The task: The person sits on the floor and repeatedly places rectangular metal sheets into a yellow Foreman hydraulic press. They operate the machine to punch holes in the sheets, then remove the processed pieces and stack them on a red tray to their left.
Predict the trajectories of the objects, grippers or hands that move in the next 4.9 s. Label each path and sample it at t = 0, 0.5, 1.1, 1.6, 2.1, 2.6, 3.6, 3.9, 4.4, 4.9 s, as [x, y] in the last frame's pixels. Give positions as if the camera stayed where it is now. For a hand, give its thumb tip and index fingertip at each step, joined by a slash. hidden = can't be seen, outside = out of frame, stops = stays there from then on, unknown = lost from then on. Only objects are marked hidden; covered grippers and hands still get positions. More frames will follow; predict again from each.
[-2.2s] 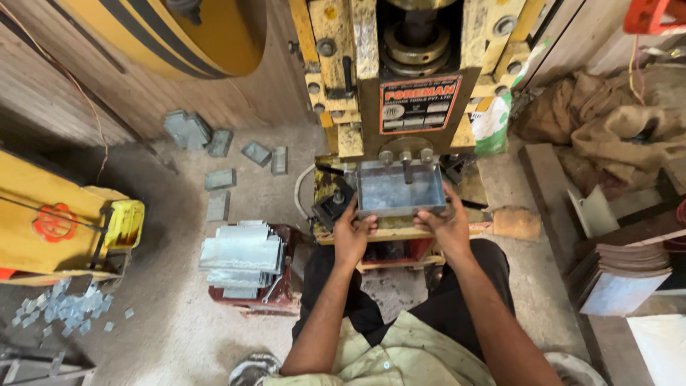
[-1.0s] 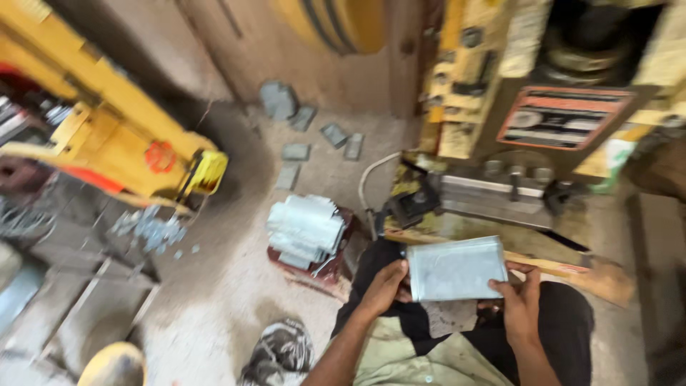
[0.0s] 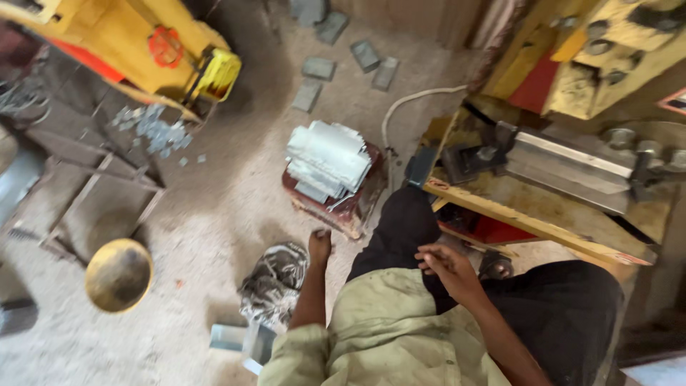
galvanized metal sheet: hidden [326, 148] [389, 145] [524, 217] [530, 197] [530, 195] [535, 196] [541, 185] [537, 183] [544, 184]
left hand: [330, 224]/[324, 227] [330, 164]/[335, 177] [377, 177]/[365, 161] [496, 224]/[494, 204] [488, 204]/[490, 201] [472, 181]/[490, 201] [505, 208]/[505, 195] [482, 197]/[486, 197] [476, 189]/[483, 193] [479, 178]/[510, 205]
right hand: [430, 258]/[422, 251] [491, 269]/[481, 263] [490, 262]/[480, 256] [568, 269]/[569, 255] [582, 243]/[595, 225] [626, 239]/[591, 218] [598, 274]/[593, 262] [589, 249]/[599, 230] [600, 237]/[589, 221] [625, 204]/[595, 198]

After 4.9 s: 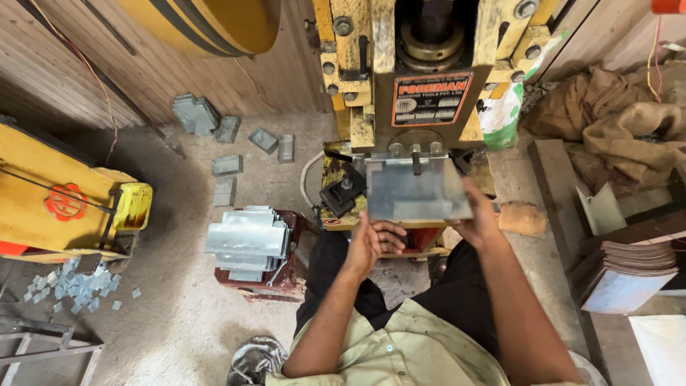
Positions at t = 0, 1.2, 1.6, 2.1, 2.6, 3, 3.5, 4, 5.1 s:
galvanized metal sheet: [417, 192] [414, 176] [414, 182] [416, 211] [411, 186] [411, 179] [418, 182] [413, 174] [354, 264]
left hand: [358, 209]/[396, 220] [406, 240]/[410, 245] [421, 203]/[428, 222] [364, 218]/[385, 211] [383, 216]/[366, 194] [380, 208]/[365, 186] [393, 202]/[370, 177] [379, 215]/[360, 196] [328, 287]/[333, 287]
right hand: [472, 183]/[455, 187] [428, 226]/[423, 223] [470, 219]/[436, 223] [454, 221]/[478, 198] [421, 217]/[452, 197] [428, 205]/[452, 184] [436, 191]/[456, 171] [461, 199]/[457, 183] [400, 264]/[414, 249]

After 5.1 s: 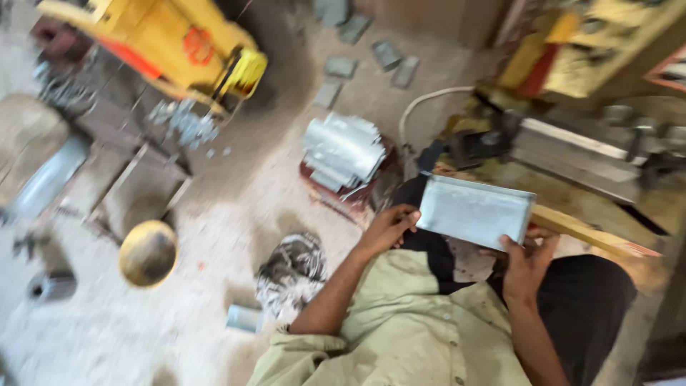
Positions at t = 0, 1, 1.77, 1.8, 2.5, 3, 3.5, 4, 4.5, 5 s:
galvanized metal sheet: [475, 212] [231, 342] hidden hidden hidden hidden hidden hidden hidden hidden
galvanized metal sheet: hidden hidden [357, 130] [356, 128] [409, 99] [534, 217] [558, 185] [567, 182] [576, 175] [562, 190]
left hand: [414, 216]/[415, 218] [343, 200]/[339, 198] [354, 146]/[357, 156] [353, 143]/[356, 153] [385, 128]/[379, 128] [496, 189]/[502, 172] [505, 181]/[508, 189] [501, 154]/[515, 172] [504, 160]/[538, 175] [518, 199]/[521, 182]
right hand: [502, 238]/[527, 233] [443, 242]/[436, 237] [505, 256]/[497, 252] [504, 257]/[496, 252] [513, 238]/[488, 238] [565, 273]/[563, 246] [597, 233]/[616, 215] [650, 223]/[629, 203] [645, 216]/[627, 207] [632, 261]/[640, 252]

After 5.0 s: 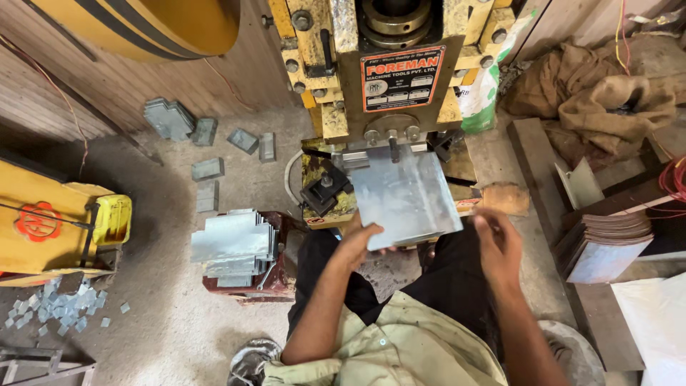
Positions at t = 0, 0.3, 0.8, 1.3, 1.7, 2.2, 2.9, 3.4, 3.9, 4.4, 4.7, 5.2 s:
galvanized metal sheet: [404, 199] [397, 189] [396, 188] [399, 182] [402, 181] [396, 180] [391, 167] [403, 226] [396, 175] [396, 172] [401, 173] [388, 207]
left hand: [381, 226]/[377, 209] [363, 219]/[367, 216] [347, 207]/[366, 213] [346, 207]/[377, 209] [369, 214]/[373, 211] [364, 218]/[370, 214] [394, 177]/[402, 193] [339, 209]/[372, 213] [369, 202]/[352, 177] [370, 198]/[349, 186] [377, 199]/[352, 172] [342, 232]/[345, 225]
right hand: [471, 224]/[471, 214] [439, 215]/[444, 192] [456, 195]/[442, 187] [441, 180]/[439, 178] [407, 216]/[403, 215] [402, 212]/[397, 212] [430, 211]/[409, 213] [447, 196]/[433, 173] [416, 196]/[437, 165] [420, 191]/[439, 163] [419, 189]/[443, 159] [431, 211]/[435, 203]

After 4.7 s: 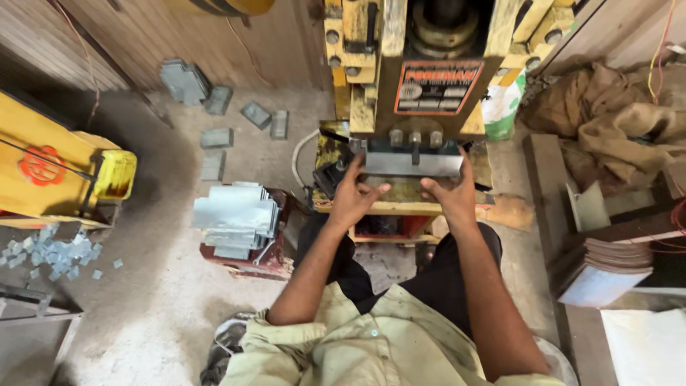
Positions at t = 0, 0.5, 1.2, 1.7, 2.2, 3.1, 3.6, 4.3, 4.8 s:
galvanized metal sheet: [412, 164] [402, 194] [269, 348] outside stops
galvanized metal sheet: hidden hidden hidden hidden [239, 216] [239, 216] [217, 200] [334, 270] [356, 293]
left hand: [383, 188]/[361, 159] [345, 217]/[348, 211] outside [263, 311]/[259, 310] [265, 233]/[251, 248] [255, 250]/[253, 257] [223, 213]/[227, 213] [289, 299]/[293, 279] [222, 271]/[236, 271]
right hand: [427, 183]/[454, 155] [436, 206]/[441, 198] [328, 316]/[320, 312] [335, 297]/[330, 294] [368, 271]/[364, 270] [361, 272]/[356, 272] [359, 269]/[354, 269] [375, 243]/[363, 248] [388, 294]/[380, 289]

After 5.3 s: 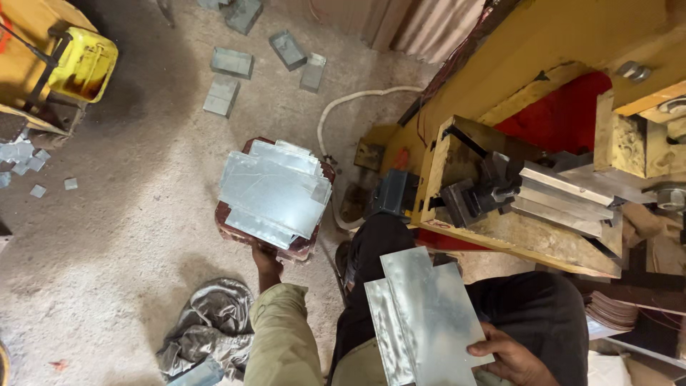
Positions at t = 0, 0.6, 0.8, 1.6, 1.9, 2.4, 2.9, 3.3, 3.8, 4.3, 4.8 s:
galvanized metal sheet: [427, 320] [422, 316] [422, 318] [454, 279] [509, 224] [515, 214] [511, 218] [502, 204] [496, 205] [519, 208] [518, 207]
red plastic stool: [273, 218] [276, 243] [282, 255] [362, 305] stops
stack of notched metal sheets: [275, 193] [276, 221] [279, 238] [339, 267] stops
left hand: [244, 235]/[262, 226] [257, 261]/[273, 255] [260, 278]/[276, 269] [267, 282]/[270, 284] [433, 248]/[431, 236] [469, 229]/[469, 236] [455, 214]/[463, 222] [454, 211]/[471, 211] [472, 237]/[466, 212] [469, 230]/[466, 222] [462, 222]/[468, 220]
right hand: [473, 345]/[459, 329] [467, 338]/[452, 321] [467, 336]/[454, 319] [502, 315]/[482, 290] [545, 266]/[530, 239] [553, 247]/[566, 223] [583, 238]/[557, 218] [574, 214]/[552, 205] [565, 292]/[545, 281] [547, 262]/[558, 235] [581, 250]/[554, 226]

